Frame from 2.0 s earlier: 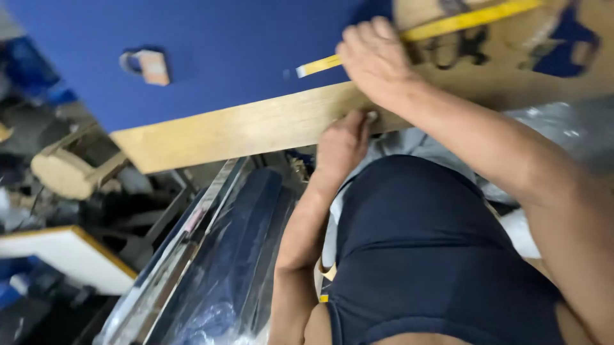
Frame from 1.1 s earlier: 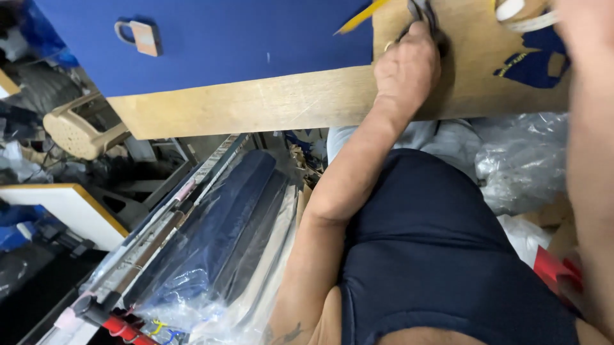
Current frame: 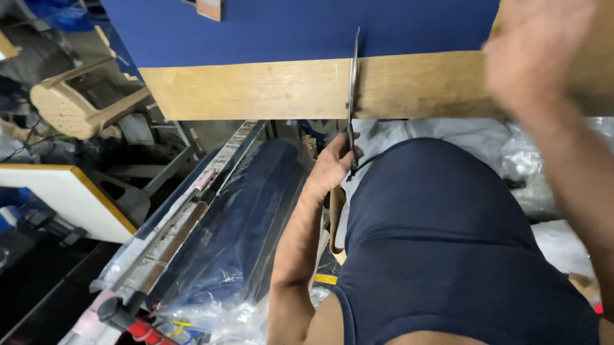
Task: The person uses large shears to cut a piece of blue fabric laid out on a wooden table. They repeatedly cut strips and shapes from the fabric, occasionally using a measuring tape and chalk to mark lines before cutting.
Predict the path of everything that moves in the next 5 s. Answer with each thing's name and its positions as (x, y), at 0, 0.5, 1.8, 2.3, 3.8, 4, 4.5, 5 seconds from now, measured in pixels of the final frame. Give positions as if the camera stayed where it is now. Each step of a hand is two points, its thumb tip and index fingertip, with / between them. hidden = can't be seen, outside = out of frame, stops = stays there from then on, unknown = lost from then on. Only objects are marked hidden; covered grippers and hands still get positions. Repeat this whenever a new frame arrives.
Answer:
large metal shears: (352, 105) (356, 95) (356, 57) (286, 57) (308, 41) (313, 40) (331, 40) (351, 37)
left hand: (355, 152)/(361, 138) (356, 146)/(367, 136) (361, 115)/(369, 113) (246, 102)/(247, 85) (267, 59)/(274, 58) (270, 57)/(279, 60) (294, 61)/(301, 60) (314, 59)/(320, 56)
right hand: (507, 37)/(523, 21) (446, 71)/(468, 30) (444, 76)/(462, 37) (435, 67)/(459, 36) (341, 62)/(349, 46) (340, 66)/(354, 41) (345, 75)/(357, 40) (344, 86)/(354, 42)

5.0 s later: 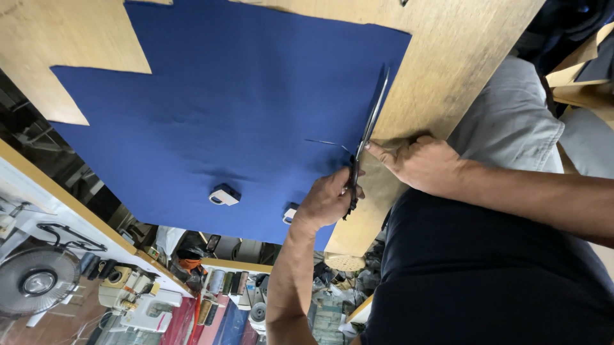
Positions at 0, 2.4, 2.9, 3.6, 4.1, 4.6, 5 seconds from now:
large metal shears: (363, 142) (306, 178) (302, 180) (298, 179) (301, 166) (303, 153) (303, 139)
left hand: (363, 189)/(366, 175) (307, 218)/(314, 203) (299, 218)/(308, 203) (291, 216)/(303, 206) (294, 206)/(305, 195) (293, 198)/(307, 182) (292, 188)/(309, 171)
right hand: (406, 155)/(368, 142) (361, 132)/(374, 67) (350, 152)/(362, 79) (345, 149)/(371, 82) stops

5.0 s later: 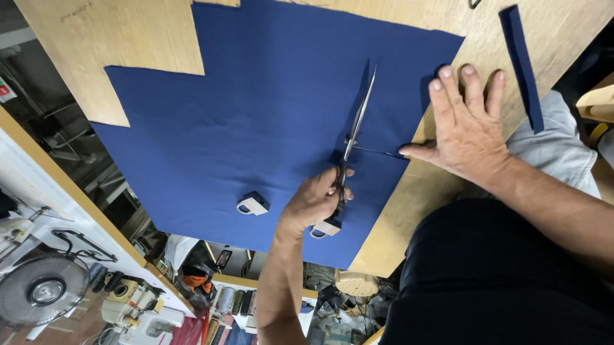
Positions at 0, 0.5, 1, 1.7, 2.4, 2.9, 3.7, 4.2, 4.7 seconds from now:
large metal shears: (350, 142) (356, 123) (360, 105) (325, 171) (396, 147) (392, 155) (390, 156) (412, 140) (413, 164)
rectangular blue fabric piece: hidden (406, 89) (406, 89) (414, 96) (372, 2) outside outside hidden hidden
left hand: (336, 193)/(354, 176) (344, 178)/(359, 163) (354, 162)/(366, 149) (357, 204)/(349, 206) (446, 157)/(434, 158) (445, 155)/(424, 157) (440, 157)/(427, 158) (463, 153)/(438, 155) (450, 197)/(440, 200)
right hand: (395, 152)/(437, 81) (394, 152)/(435, 82) (398, 152)/(429, 79) (476, 53)/(467, 23) outside unknown

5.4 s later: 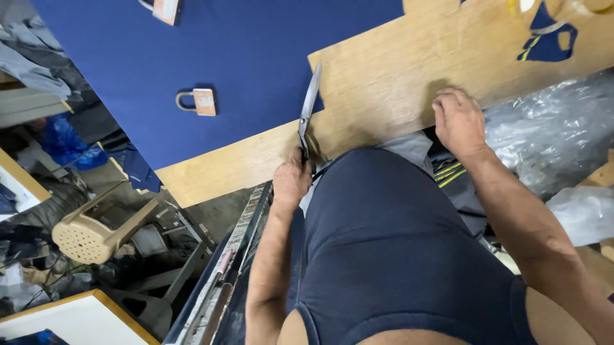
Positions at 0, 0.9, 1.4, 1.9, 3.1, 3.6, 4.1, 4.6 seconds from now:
large metal shears: (304, 123) (399, 49) (415, 53) (415, 53) (371, 108) (319, 99) (340, 78) (341, 72)
left hand: (311, 161)/(303, 161) (416, 97)/(398, 86) (392, 124)/(384, 116) (363, 233)/(367, 227) (385, 149)/(374, 151) (332, 151)/(319, 144) (363, 125)/(364, 114) (363, 120)/(365, 106)
right hand: (432, 102)/(436, 100) (492, 81)/(498, 67) (489, 83)/(493, 69) (490, 67)/(493, 56) (411, 66)/(406, 49) (357, 63)/(358, 26) stops

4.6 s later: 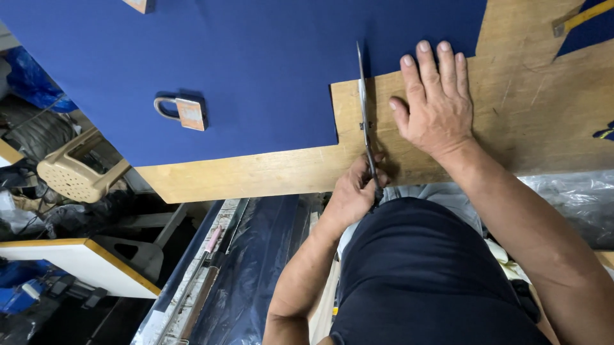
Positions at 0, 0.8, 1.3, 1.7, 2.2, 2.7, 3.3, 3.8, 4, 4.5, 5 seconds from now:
large metal shears: (366, 126) (365, 116) (364, 89) (364, 79) (363, 77) (352, 82) (335, 76) outside outside outside outside
left hand: (378, 179)/(385, 156) (378, 173)/(383, 167) (386, 150)/(388, 142) (383, 143)/(385, 134) (378, 140)/(381, 130) (362, 146)/(367, 136) (337, 147)/(345, 132) (213, 32)/(232, 24) (209, 10)/(228, 9) outside/(219, 1) outside
right hand: (391, 98)/(406, 57) (391, 98)/(405, 56) (390, 98)/(405, 53) (390, 98)/(404, 54) (375, 102)/(382, 64) (369, 102)/(375, 65) (369, 102)/(372, 62) (362, 91)/(370, 52) (360, 94)/(369, 47) (366, 91)/(372, 44) (369, 87)/(376, 41)

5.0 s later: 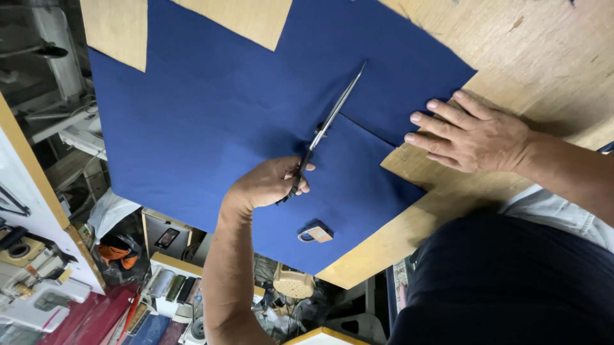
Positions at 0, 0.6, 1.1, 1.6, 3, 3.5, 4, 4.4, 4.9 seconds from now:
large metal shears: (320, 132) (337, 103) (350, 168) (434, 200) (467, 179) (466, 175) (467, 171) (470, 157) (469, 132)
square blue fabric piece: hidden (400, 79) (443, 84) (464, 76) (453, 72) stops
left hand: (303, 184)/(316, 171) (322, 163)/(333, 147) (351, 215)/(354, 202) (436, 249)/(437, 241) (482, 231)/(481, 207) (485, 226)/(481, 200) (483, 222)/(481, 198) (492, 213)/(487, 194) (489, 191)/(484, 169)
right hand: (426, 159)/(404, 132) (426, 160)/(403, 134) (490, 150)/(474, 128) (473, 127)/(485, 118) unknown

